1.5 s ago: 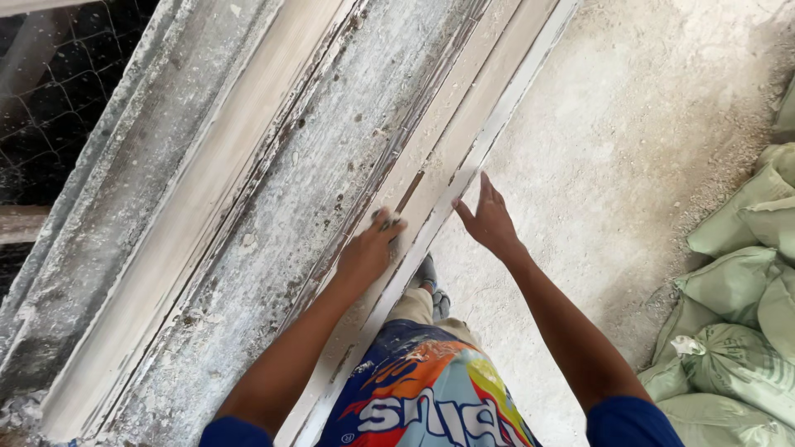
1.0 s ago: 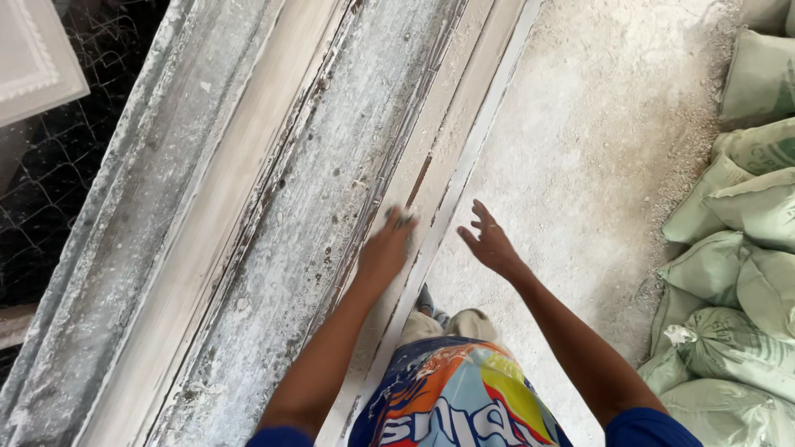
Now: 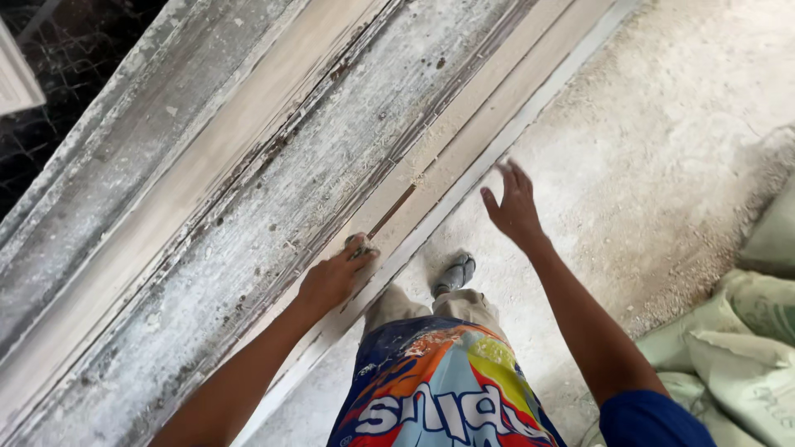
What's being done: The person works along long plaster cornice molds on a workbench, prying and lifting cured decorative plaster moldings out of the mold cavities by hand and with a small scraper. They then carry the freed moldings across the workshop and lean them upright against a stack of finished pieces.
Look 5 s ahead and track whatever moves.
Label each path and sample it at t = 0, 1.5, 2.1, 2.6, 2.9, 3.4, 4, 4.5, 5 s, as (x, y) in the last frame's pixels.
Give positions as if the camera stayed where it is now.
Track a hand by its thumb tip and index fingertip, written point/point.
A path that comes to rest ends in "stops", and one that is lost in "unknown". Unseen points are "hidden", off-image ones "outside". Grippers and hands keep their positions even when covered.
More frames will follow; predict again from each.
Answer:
small metal scraper: (361, 251) (524, 78) (554, 42) (544, 46) outside outside outside outside outside
left hand: (350, 275)/(377, 256) (511, 91)/(534, 80) (544, 62)/(569, 51) (541, 62)/(561, 51) outside outside outside outside outside
right hand: (484, 190)/(499, 163) (537, 104)/(576, 68) (573, 83)/(596, 53) (663, 22)/outside outside (643, 2)/outside outside outside outside

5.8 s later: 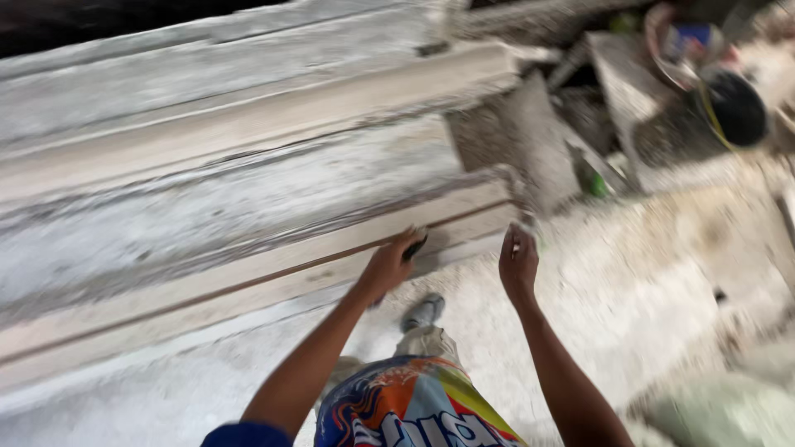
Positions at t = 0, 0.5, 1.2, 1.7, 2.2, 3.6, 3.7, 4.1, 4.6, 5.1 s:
small metal scraper: (411, 250) outside outside outside outside outside outside outside outside outside
left hand: (415, 259)/(425, 231) outside outside outside outside outside outside outside outside outside
right hand: (508, 233)/(510, 227) (162, 435)/(159, 424) outside outside outside outside outside outside outside outside

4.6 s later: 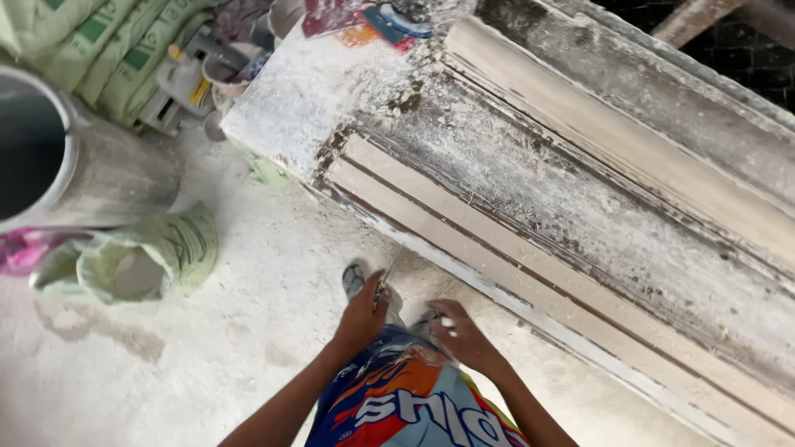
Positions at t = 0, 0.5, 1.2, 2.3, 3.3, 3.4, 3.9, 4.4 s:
small metal scraper: (384, 281) (364, 234) (437, 269) (442, 288) (417, 262) (470, 289) (405, 254) (429, 271)
left hand: (384, 295)/(383, 267) (330, 239)/(372, 243) (412, 274)/(427, 282) (417, 280)/(436, 290) (396, 253)/(412, 272) (452, 284)/(472, 304) (387, 245)/(410, 269) (404, 260)/(428, 283)
right hand: (436, 325)/(433, 306) (483, 295)/(472, 293) (494, 315)/(475, 297) (474, 325)/(460, 300) (490, 350)/(478, 327) (487, 353)/(474, 329) (513, 363)/(496, 335) (524, 366)/(508, 341)

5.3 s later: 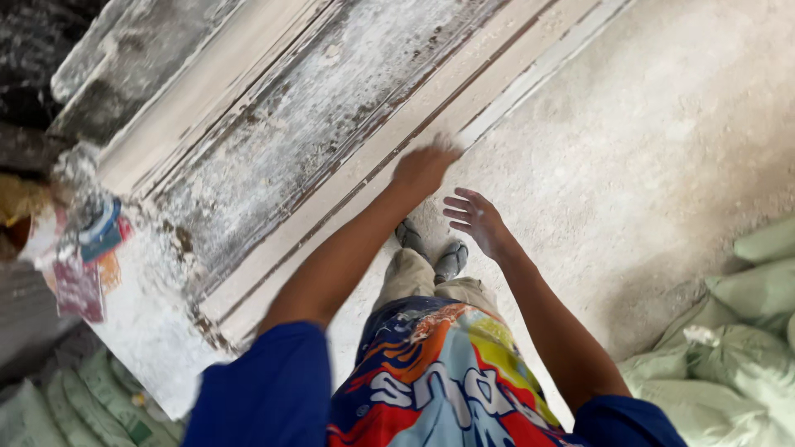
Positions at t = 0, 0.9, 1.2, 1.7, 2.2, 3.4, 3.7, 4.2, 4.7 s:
small metal scraper: (447, 148) (444, 165) (407, 201) (411, 185) (499, 116) (576, 32) (457, 155) (602, 2) (590, 16)
left hand: (442, 160)/(462, 148) (434, 182)/(460, 166) (393, 224)/(421, 203) (395, 214)/(421, 192) (487, 134)/(503, 124) (584, 35)/(581, 41) (443, 178)/(471, 157) (595, 20)/(612, 15) (579, 37)/(613, 9)
right hand: (471, 190)/(452, 186) (511, 201)/(488, 187) (503, 174)/(478, 173) (553, 116)/(521, 126) (540, 110)/(514, 119) (568, 121)/(542, 124) (590, 131)/(561, 135) (619, 70)/(586, 84) (637, 15)/(598, 35)

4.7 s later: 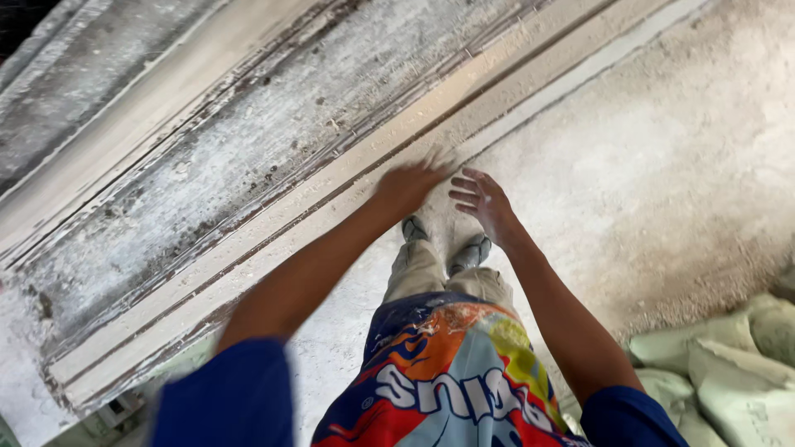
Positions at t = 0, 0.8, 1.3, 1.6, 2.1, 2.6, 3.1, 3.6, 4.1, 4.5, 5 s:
small metal scraper: (437, 165) (496, 144) (534, 109) (439, 178) (562, 74) (429, 189) (503, 127) (617, 47) (481, 154) (653, 28) (632, 44)
left hand: (426, 182)/(458, 164) (490, 160)/(500, 152) (538, 121)/(533, 126) (419, 198)/(451, 185) (560, 90)/(568, 91) (415, 200)/(455, 181) (478, 148)/(526, 129) (633, 54)/(625, 49) (464, 172)/(493, 156) (651, 49)/(661, 44) (629, 62)/(650, 51)
right hand: (479, 174)/(462, 171) (512, 190)/(491, 184) (512, 201)/(491, 191) (506, 201)/(496, 199) (549, 147)/(519, 148) (594, 82)/(562, 89) (630, 83)/(594, 86) (640, 86)/(606, 87) (646, 112)/(613, 116) (689, 71)/(650, 81) (704, 20)/(667, 32)

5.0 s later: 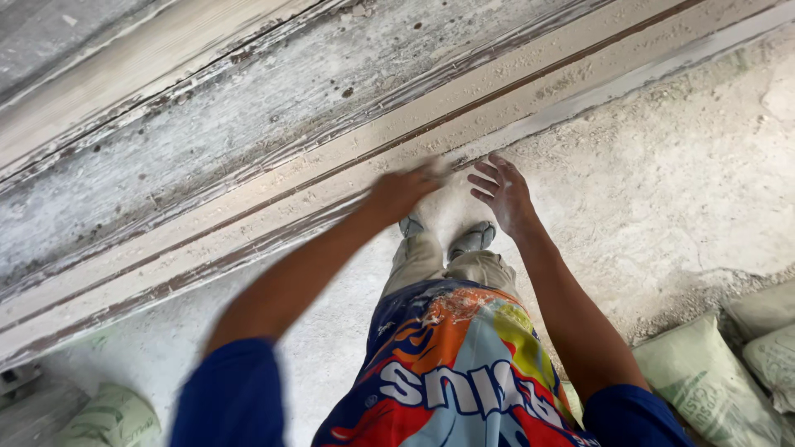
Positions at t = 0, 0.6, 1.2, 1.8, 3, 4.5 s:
small metal scraper: (432, 173) (363, 198) (392, 183) (439, 163) (397, 188) (428, 180)
left hand: (428, 187)/(447, 181) (346, 217)/(382, 203) (369, 205)/(398, 196) (429, 177)/(450, 170) (380, 203)/(409, 197) (421, 189)/(454, 179)
right hand: (502, 161)/(490, 155) (508, 152)/(493, 148) (544, 183)/(525, 170) (516, 165)/(511, 154) (521, 169)/(503, 161) (624, 110)/(606, 103)

